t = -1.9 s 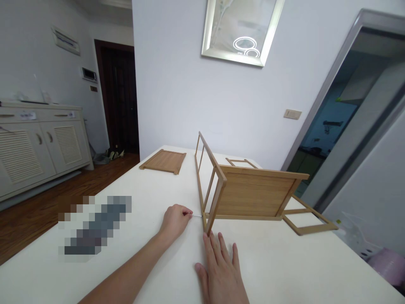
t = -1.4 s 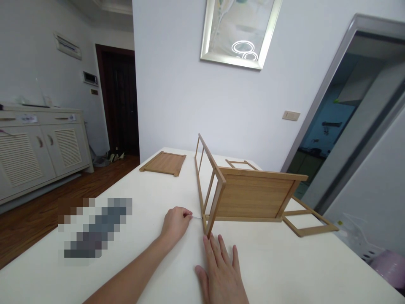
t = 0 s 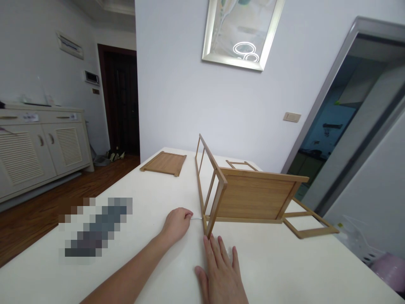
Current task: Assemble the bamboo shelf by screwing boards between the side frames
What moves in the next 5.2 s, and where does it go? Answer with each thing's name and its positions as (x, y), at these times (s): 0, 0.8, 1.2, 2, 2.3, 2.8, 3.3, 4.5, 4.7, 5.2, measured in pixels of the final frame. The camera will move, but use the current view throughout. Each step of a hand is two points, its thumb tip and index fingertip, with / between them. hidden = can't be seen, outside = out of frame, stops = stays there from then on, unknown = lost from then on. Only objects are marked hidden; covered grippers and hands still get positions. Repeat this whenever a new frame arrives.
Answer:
left hand: (188, 214)/(194, 216) (187, 215)/(191, 214) (186, 217)/(191, 217) (189, 212)/(189, 223) (190, 210)/(191, 220) (189, 214)/(191, 215) (188, 217)/(192, 215) (186, 215)/(189, 220) stops

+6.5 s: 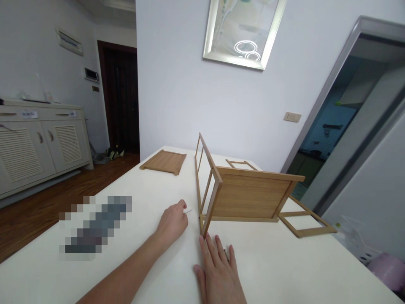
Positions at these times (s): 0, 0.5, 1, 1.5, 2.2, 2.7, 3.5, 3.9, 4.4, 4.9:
left hand: (180, 213)/(186, 210) (185, 213)/(187, 207) (185, 204)/(186, 212) (183, 206)/(186, 208) (184, 209)/(188, 211) (184, 209)/(188, 211) (185, 209)/(188, 211) (186, 209)/(188, 212) (186, 213)/(188, 212) (187, 213)/(188, 213)

